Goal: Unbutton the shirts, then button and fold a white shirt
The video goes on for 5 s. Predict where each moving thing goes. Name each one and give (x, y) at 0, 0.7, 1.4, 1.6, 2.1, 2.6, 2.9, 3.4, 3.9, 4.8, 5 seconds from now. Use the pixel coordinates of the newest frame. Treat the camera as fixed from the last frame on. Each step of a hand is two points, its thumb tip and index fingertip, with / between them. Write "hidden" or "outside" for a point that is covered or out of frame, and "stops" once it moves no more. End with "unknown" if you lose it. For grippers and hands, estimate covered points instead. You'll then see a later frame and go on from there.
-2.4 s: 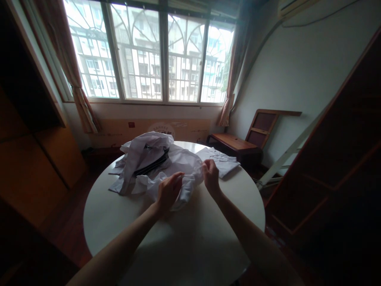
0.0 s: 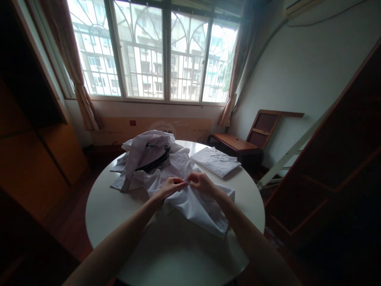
right hand: (190, 183)/(187, 183) (187, 182)/(187, 183) (189, 177)/(190, 178) (189, 177)/(190, 177) (190, 177)/(190, 178) (191, 177)/(193, 178) (192, 177)/(193, 178) stops

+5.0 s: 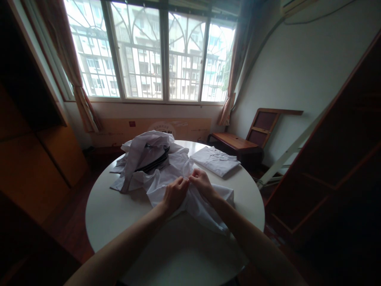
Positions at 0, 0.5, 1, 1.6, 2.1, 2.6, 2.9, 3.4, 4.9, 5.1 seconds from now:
crumpled white shirt: (191, 197) (192, 197) (192, 197) (192, 197) (200, 204) (192, 202) (194, 196) (189, 201) (183, 197) (178, 204)
left hand: (186, 184)/(187, 187) (186, 185)/(187, 187) (187, 185)/(188, 186) (187, 185)/(187, 187) (201, 197)/(200, 199) (176, 195)/(170, 194) (175, 211)/(179, 212) (162, 185)/(152, 192) (91, 163)/(88, 163) (104, 162)/(104, 152)
right hand: (190, 177)/(194, 179) (191, 178)/(193, 179) (189, 177)/(192, 180) (188, 178)/(190, 181) (204, 160)/(203, 166) (195, 175)/(197, 177) (221, 157)/(219, 160) (199, 175)/(203, 179) (272, 168)/(277, 173) (256, 165)/(257, 164)

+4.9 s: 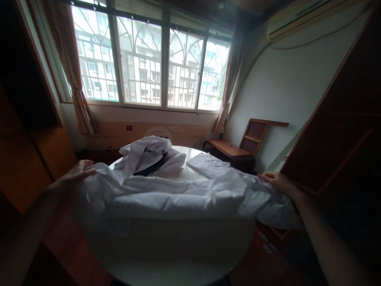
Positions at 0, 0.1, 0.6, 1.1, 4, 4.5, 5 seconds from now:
crumpled white shirt: (182, 199) (177, 204) (175, 205) (169, 213) (171, 162) (172, 163) (177, 161)
folded white shirt: (209, 166) (209, 166) (209, 166) (209, 166) (209, 166) (214, 165) (222, 164)
left hand: (97, 165)/(93, 164) (111, 163)/(110, 155) (150, 194)/(151, 187) (149, 284)/(144, 271) (149, 175)/(151, 169) (150, 174)/(152, 162) (163, 181)/(167, 180)
right hand: (259, 172)/(263, 178) (245, 170)/(246, 170) (202, 195)/(201, 192) (192, 185)/(192, 186) (191, 159)/(195, 155) unknown

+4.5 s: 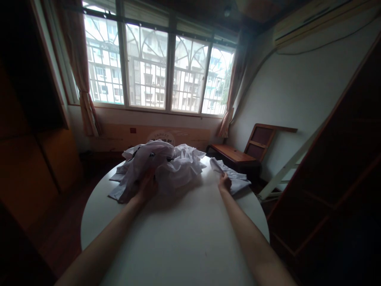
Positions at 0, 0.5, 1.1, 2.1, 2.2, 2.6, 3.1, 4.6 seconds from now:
crumpled white shirt: (180, 170) (185, 169) (194, 159) stops
folded white shirt: (228, 174) (239, 175) (180, 191) (193, 191) stops
left hand: (155, 181)/(158, 168) (169, 190)/(173, 188) (160, 180)/(164, 178) (181, 189)/(186, 181) (183, 189)/(187, 183) (183, 185)/(185, 190) (185, 186)/(186, 185) (186, 188)/(187, 187)

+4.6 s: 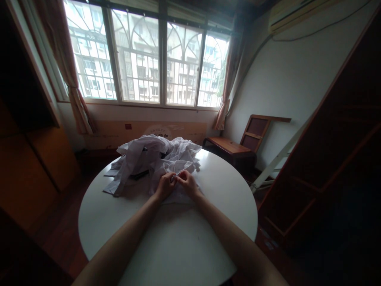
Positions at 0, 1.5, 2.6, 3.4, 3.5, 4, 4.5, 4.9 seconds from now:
left hand: (177, 178)/(179, 178) (178, 180)/(179, 180) (166, 172)/(166, 169) (181, 194)/(186, 190) (182, 194)/(185, 190) (185, 193)/(185, 193) (179, 166)/(178, 170) (175, 172)/(177, 168)
right hand: (178, 177)/(180, 177) (180, 177)/(181, 178) (193, 168)/(194, 171) (202, 165)/(201, 167) (203, 164)/(202, 166) (199, 164)/(197, 167) (184, 171)/(184, 174) (180, 175)/(180, 174)

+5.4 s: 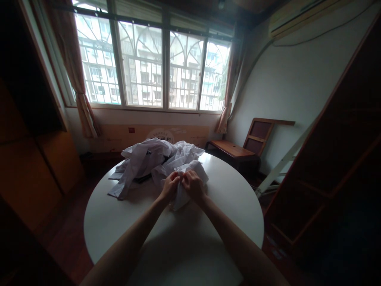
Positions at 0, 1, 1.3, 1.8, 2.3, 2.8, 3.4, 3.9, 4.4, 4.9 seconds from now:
right hand: (185, 179)/(183, 181) (186, 176)/(184, 178) (185, 177)/(182, 179) (184, 178)/(181, 180) (184, 178)/(182, 180) (186, 176)/(184, 178) (187, 175)/(187, 176) (185, 177)/(185, 176) (186, 176)/(185, 178) (186, 177)/(184, 172)

